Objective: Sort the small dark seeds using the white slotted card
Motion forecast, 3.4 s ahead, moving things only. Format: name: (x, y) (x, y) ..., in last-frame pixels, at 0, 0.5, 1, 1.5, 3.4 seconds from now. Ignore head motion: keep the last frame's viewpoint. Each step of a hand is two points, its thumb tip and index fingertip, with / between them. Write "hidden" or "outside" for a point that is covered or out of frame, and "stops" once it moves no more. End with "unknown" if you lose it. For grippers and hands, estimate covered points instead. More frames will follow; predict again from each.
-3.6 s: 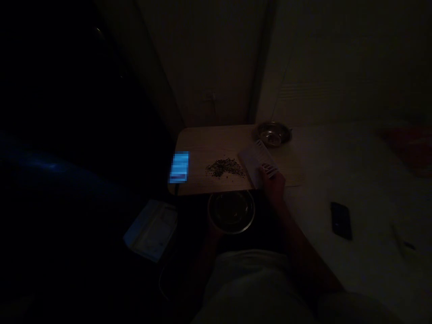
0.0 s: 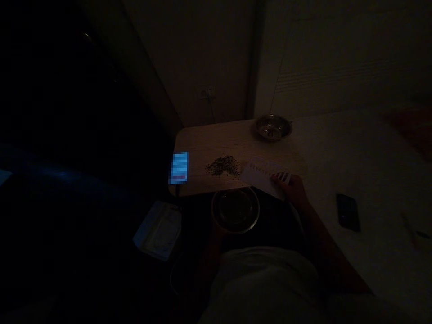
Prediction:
white slotted card: (264, 179) (260, 182) (258, 179) (255, 177) (247, 187)
right hand: (272, 178)/(274, 183) (269, 181)/(269, 184) (267, 180)/(267, 183) (262, 180)/(263, 185) (256, 188)/(261, 195)

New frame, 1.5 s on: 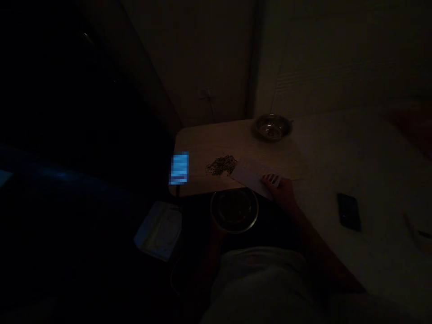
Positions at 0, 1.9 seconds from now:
white slotted card: (254, 177) (247, 187)
right hand: (262, 180)/(263, 185) (256, 188)/(260, 195)

